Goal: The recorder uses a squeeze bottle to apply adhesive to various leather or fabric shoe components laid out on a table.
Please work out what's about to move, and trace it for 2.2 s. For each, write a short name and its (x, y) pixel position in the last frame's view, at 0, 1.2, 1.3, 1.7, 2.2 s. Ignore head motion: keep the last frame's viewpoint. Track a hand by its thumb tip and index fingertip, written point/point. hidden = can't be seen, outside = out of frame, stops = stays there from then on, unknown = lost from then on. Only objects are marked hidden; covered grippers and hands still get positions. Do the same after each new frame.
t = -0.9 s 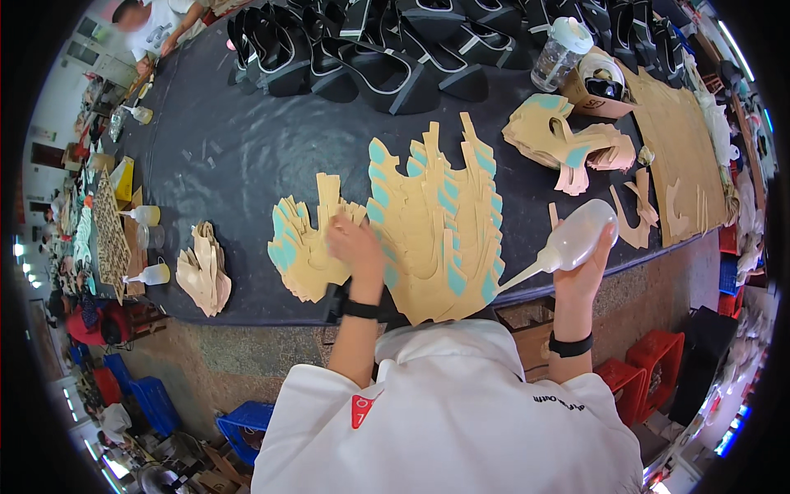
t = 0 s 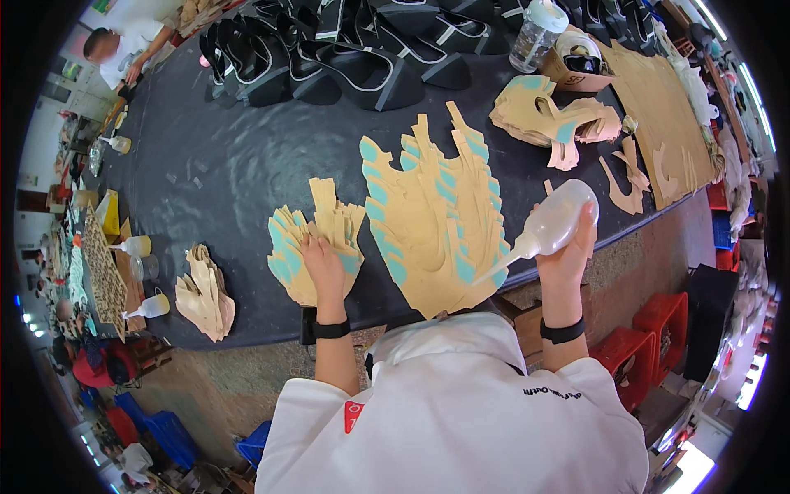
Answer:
translucent squeeze glue bottle: (552, 222) (565, 193) (565, 194) (570, 194) (574, 211)
tan leather shoe piece: (323, 262) (432, 305) (437, 306) (446, 307) hidden
left hand: (321, 237)/(317, 234) (455, 284)/(461, 283) (457, 285)/(464, 284) (462, 287)/(467, 286) (414, 265)/(418, 263)
right hand: (593, 203)/(569, 192) (610, 179)/(581, 156) (607, 179)/(579, 157) (611, 179)/(581, 158) (612, 194)/(581, 177)

